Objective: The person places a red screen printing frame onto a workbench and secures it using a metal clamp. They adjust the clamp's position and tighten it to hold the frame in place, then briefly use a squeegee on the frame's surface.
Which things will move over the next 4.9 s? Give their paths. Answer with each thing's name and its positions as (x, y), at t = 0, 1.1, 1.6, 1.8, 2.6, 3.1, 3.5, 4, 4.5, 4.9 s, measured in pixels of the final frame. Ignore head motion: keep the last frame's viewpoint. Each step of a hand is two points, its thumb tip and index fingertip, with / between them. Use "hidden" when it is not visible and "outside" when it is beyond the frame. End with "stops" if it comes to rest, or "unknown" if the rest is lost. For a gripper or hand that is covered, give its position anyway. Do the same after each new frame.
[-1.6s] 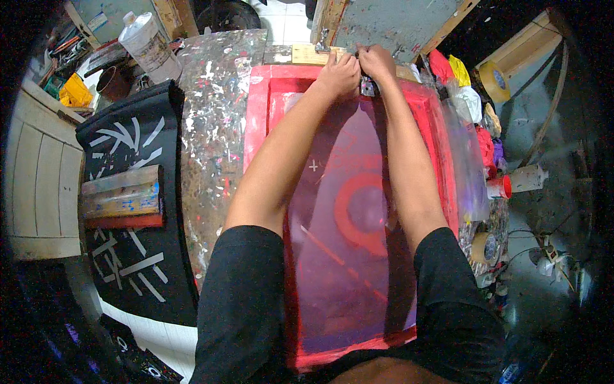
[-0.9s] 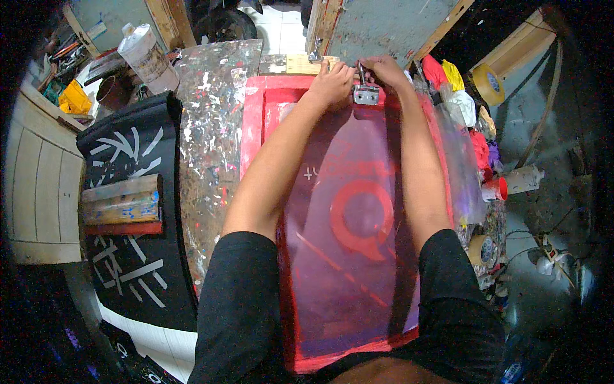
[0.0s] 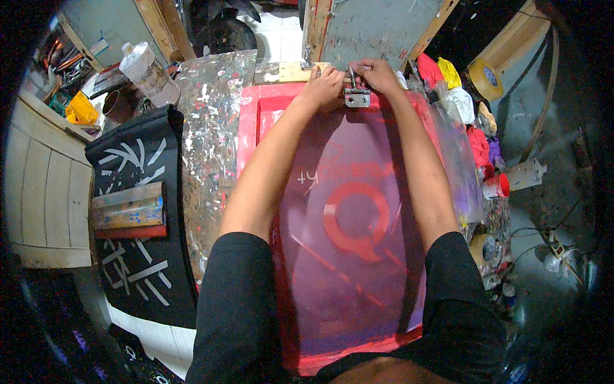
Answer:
metal hinge clamp with bolt: (357, 95) (354, 95) (356, 94) (357, 95) (217, 356) outside outside outside outside (298, 360)
left hand: (339, 91)/(341, 76) (341, 101)/(341, 78) (344, 99)/(343, 80) (346, 98)/(345, 78) (202, 352)/(146, 324) outside outside/(237, 382) outside/(229, 373) outside/(233, 370) (302, 351)/(266, 315)
right hand: (353, 67)/(351, 69) (350, 67)/(350, 69) (350, 67)/(349, 67) (351, 68)/(351, 67) (167, 282)/(132, 248) (238, 376)/(236, 367) (293, 267)/(297, 262) (284, 320)/(285, 314) (287, 342)/(286, 336) (369, 323)/(367, 319)

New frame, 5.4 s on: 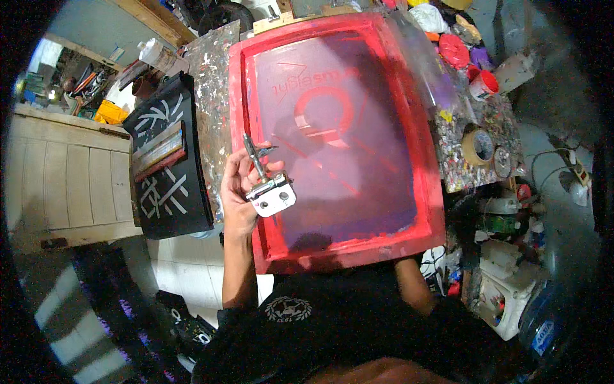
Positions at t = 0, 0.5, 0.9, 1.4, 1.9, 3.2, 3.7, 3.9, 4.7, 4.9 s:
metal hinge clamp with bolt: (268, 187) (291, 202) (336, 72) (320, 28) (315, 26) (318, 31) stops
small metal wrench: hidden (430, 267) (337, 3) (306, 7) (306, 7) (305, 4) (304, 3) (308, 2) hidden hidden
left hand: (278, 191)/(251, 147) (297, 215)/(272, 161) (338, 78)/(327, 45) (319, 30)/(313, 15) (310, 27)/(308, 14) (303, 33)/(301, 18) (307, 36)/(305, 18) (307, 37)/(306, 20) (307, 38)/(304, 14) (308, 38)/(305, 10)
right hand: (391, 231)/(392, 227) (435, 276)/(431, 269) (327, 18)/(333, 28) (304, 1)/(312, 1) (305, 4)/(312, 1) (304, 9)/(305, 8) (304, 6)/(306, 5) (304, 3)/(308, 6) (314, 6)/(315, 7) (316, 5)/(316, 7)

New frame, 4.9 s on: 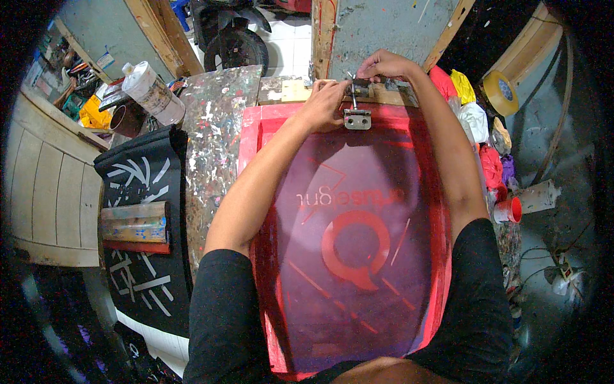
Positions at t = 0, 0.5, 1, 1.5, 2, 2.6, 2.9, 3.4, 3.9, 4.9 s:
left hand: (344, 120)/(352, 82) (344, 121)/(351, 84) (345, 120)/(349, 83) (342, 121)/(349, 78) (345, 120)/(349, 78) (345, 119)/(348, 80) (346, 121)/(349, 81) (343, 121)/(348, 85) (343, 116)/(346, 95) (345, 120)/(349, 95)
right hand: (362, 76)/(360, 77) (360, 80)/(359, 82) (354, 79)/(358, 82) (355, 80)/(358, 85) (354, 80)/(358, 85) (356, 84)/(357, 88) (357, 87)/(353, 90) (354, 76)/(355, 85) (364, 91)/(367, 93) (376, 106)/(367, 93)

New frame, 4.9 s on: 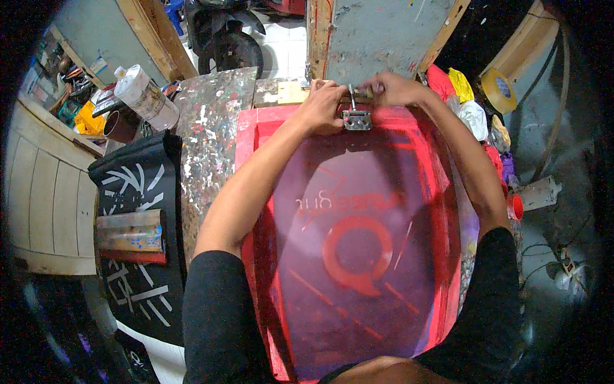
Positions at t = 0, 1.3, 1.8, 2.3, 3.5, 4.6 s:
metal hinge clamp with bolt: (356, 115) (357, 115) (357, 116) (357, 116) (363, 108) outside
small metal wrench: (368, 91) (376, 82) (381, 84) (342, 72) (376, 69) hidden
left hand: (343, 122)/(347, 96) (343, 123)/(345, 92) (342, 121)/(347, 91) (343, 120)/(345, 96) (342, 106)/(352, 94) outside
right hand: (374, 106)/(365, 94) (344, 82)/(343, 80) (342, 83)/(344, 83) (347, 84)/(353, 86) (354, 74)/(369, 82) (441, 377)/(436, 360)

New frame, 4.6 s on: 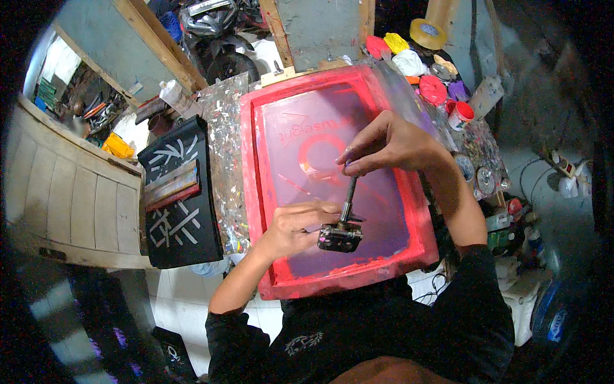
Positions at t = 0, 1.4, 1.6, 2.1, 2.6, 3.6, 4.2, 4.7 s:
metal hinge clamp with bolt: (341, 228) (365, 239) (363, 241) (367, 242) (399, 240) hidden hidden hidden
left hand: (330, 230)/(335, 218) (342, 243)/(358, 232) (341, 243)/(353, 234) (350, 243)/(355, 237) (381, 244)/(395, 235) (329, 131)/(319, 120) (278, 94)/(264, 82) (282, 91)/(271, 82)
right hand: (353, 175)/(344, 163) (420, 160)/(406, 170) (414, 180)/(396, 181) (422, 177)/(415, 206) (455, 217)/(446, 220) (482, 135)/(487, 139) (416, 76)/(429, 74) (284, 68)/(293, 67)

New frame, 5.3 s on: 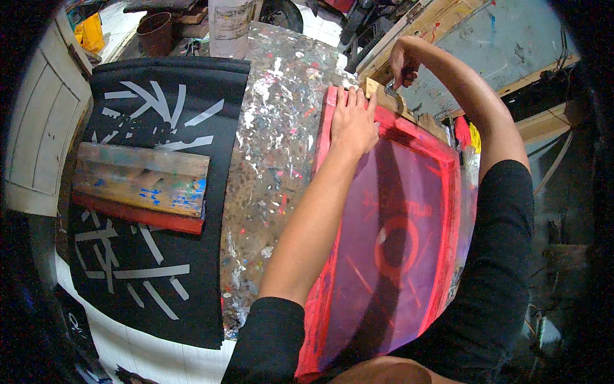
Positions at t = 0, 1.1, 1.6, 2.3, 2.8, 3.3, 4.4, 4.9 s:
wooden squeegee with red blade: (140, 186) (140, 186) (140, 186) (140, 186) (140, 186) (140, 186) (292, 122) (493, 141)
left hand: (378, 121)/(371, 93) (376, 123)/(371, 93) (365, 123)/(356, 103) (350, 105)/(344, 86) (344, 96)/(338, 85) (170, 131)/(142, 114) (175, 190)/(183, 161) (358, 152)/(332, 121)
right hand: (395, 90)/(407, 87) (395, 90)/(406, 89) (373, 142)/(369, 130) (486, 293)/(482, 297) (478, 281)/(478, 277) (465, 268)/(462, 263) (406, 203)/(381, 155) (513, 142)/(510, 139)

